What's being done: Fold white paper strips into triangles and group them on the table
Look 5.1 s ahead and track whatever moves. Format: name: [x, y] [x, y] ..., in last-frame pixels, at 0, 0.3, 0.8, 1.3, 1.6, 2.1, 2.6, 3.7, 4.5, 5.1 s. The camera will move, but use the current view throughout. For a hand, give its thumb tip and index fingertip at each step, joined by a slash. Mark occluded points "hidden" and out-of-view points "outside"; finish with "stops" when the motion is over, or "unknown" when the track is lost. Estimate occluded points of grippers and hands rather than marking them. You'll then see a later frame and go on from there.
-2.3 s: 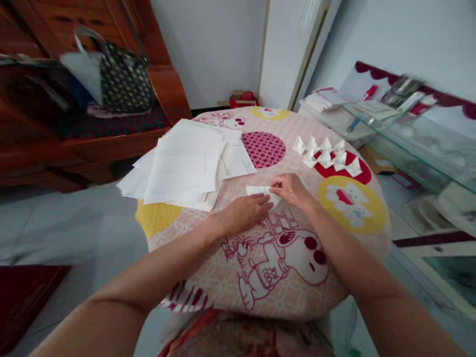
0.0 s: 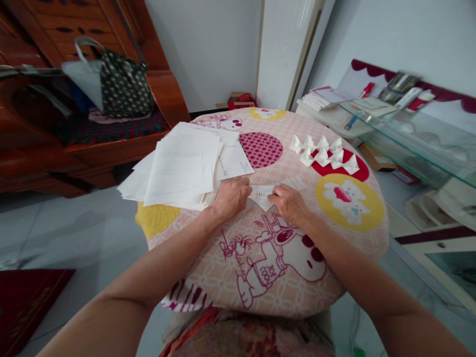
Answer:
white paper being folded: [264, 195] [267, 196] [267, 198] [269, 196] [268, 197] [266, 197] [265, 195] [273, 182] [267, 192] [265, 191]
left hand: [245, 192]/[246, 198] [257, 202]/[260, 204] [258, 202]/[260, 203] [258, 201]/[260, 203] [260, 197]/[262, 200] [258, 192]/[259, 191] [242, 191]/[255, 185] [262, 182]/[264, 183] [254, 199]/[257, 201] [253, 193]/[251, 195]
right hand: [273, 199]/[271, 205] [278, 198]/[272, 203] [269, 193]/[268, 197] [288, 194]/[288, 194] [273, 190]/[275, 192] [272, 193]/[275, 194] [276, 194]/[278, 184] [281, 183]/[281, 186] [278, 200]/[276, 205] [277, 193]/[278, 198]

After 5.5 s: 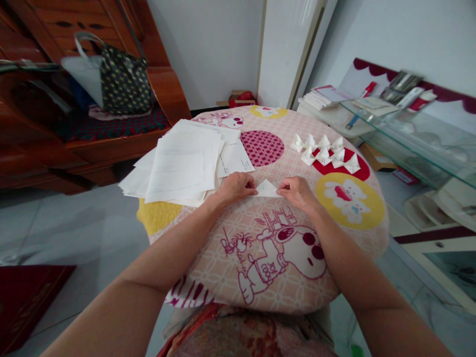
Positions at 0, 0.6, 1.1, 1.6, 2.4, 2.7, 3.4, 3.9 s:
left hand: [254, 192]/[252, 193] [254, 192]/[251, 193] [259, 195]/[272, 199] stops

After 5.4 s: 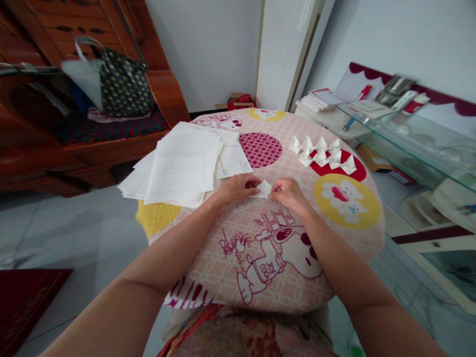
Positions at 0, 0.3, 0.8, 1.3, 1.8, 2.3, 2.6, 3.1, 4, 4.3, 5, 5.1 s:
white paper being folded: [264, 189] [268, 188] [264, 199] [268, 191] [268, 190] [263, 185] [266, 175] [269, 189] [269, 189] [268, 191] stops
left hand: [256, 190]/[261, 185] [255, 189]/[264, 181] [268, 181]/[268, 168] [267, 183]/[271, 174] [267, 181]/[269, 171] [258, 181]/[254, 175] [263, 172]/[260, 180] [268, 189]/[267, 194] [268, 188]/[267, 180] [267, 188]/[264, 191] [266, 186]/[267, 188] [262, 184]/[266, 183]
right hand: [270, 197]/[272, 197] [274, 183]/[277, 188] [269, 190]/[272, 195] [274, 183]/[275, 189] [273, 182]/[275, 188] [270, 187]/[272, 188] [274, 183]/[272, 186] [274, 182]/[267, 177] [273, 185]/[274, 190] [269, 183]/[272, 192] [271, 186]/[272, 188] [271, 187]/[273, 188]

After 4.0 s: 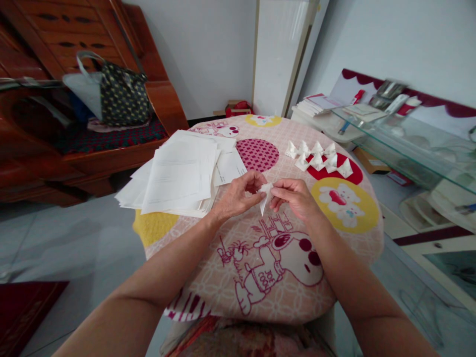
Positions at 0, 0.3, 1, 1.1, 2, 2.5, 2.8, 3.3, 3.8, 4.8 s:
white paper being folded: [266, 195] [265, 197] [266, 199] [266, 199] [269, 194] [255, 191] [258, 194] [260, 202] stops
left hand: [265, 194]/[264, 186] [264, 194]/[261, 198] [263, 192]/[264, 194] [259, 191]/[263, 190] [266, 191]/[264, 189] [254, 180]/[251, 171] [262, 190]/[264, 173] [263, 193]/[266, 179] [267, 196]/[266, 186] [266, 192]/[261, 188]
right hand: [270, 191]/[271, 196] [266, 190]/[270, 198] [268, 192]/[269, 194] [269, 193]/[270, 194] [278, 180]/[282, 190] [277, 191]/[273, 184] [266, 196]/[261, 186] [266, 196]/[266, 195] [271, 190]/[271, 192] [268, 192]/[270, 196]

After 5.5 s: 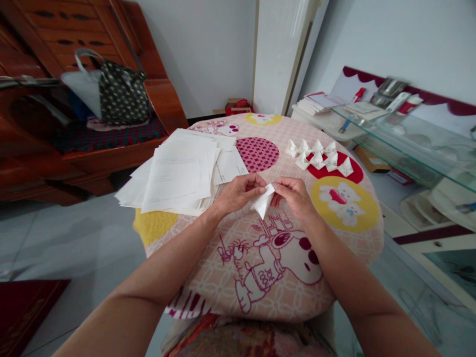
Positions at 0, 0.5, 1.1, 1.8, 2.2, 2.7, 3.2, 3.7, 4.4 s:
white paper being folded: [263, 201] [255, 209] [270, 199] [267, 206] [268, 206] [267, 208] stops
left hand: [268, 190]/[264, 191] [261, 181]/[258, 183] [258, 185]/[264, 182] [258, 210]/[264, 210] [259, 208]/[262, 210] [258, 201]/[258, 204] [259, 203]/[259, 199] [256, 203]/[259, 200] [263, 209]/[271, 205]
right hand: [271, 183]/[272, 194] [261, 207]/[262, 203] [271, 196]/[272, 199] [273, 212]/[273, 212] [272, 205]/[276, 207] [272, 202]/[273, 203] [271, 202]/[272, 202] [270, 202]/[272, 203] [276, 204]/[277, 200]

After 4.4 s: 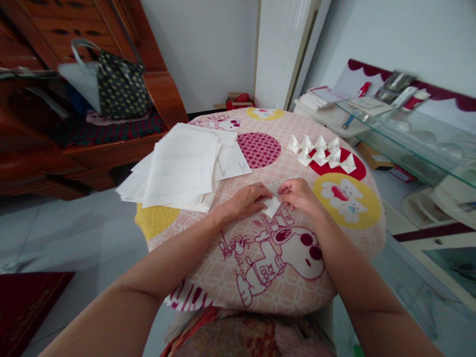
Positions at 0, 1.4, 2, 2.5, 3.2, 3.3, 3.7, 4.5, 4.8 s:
white paper being folded: [271, 205] [269, 205] [269, 205] [269, 205] [265, 201] [265, 193] [270, 194] [269, 204] [270, 206]
left hand: [264, 205]/[272, 201] [260, 205]/[273, 202] [257, 204]/[272, 201] [266, 198]/[271, 194] [264, 194]/[260, 194] [262, 187]/[258, 188] [265, 198]/[268, 186] [257, 199]/[267, 198] [260, 209]/[270, 205]
right hand: [277, 200]/[278, 196] [271, 212]/[278, 199] [281, 206]/[279, 202] [277, 203]/[280, 202] [275, 198]/[280, 200] [274, 196]/[281, 200] [275, 185]/[278, 191] [276, 198]/[274, 200] [277, 208]/[273, 206]

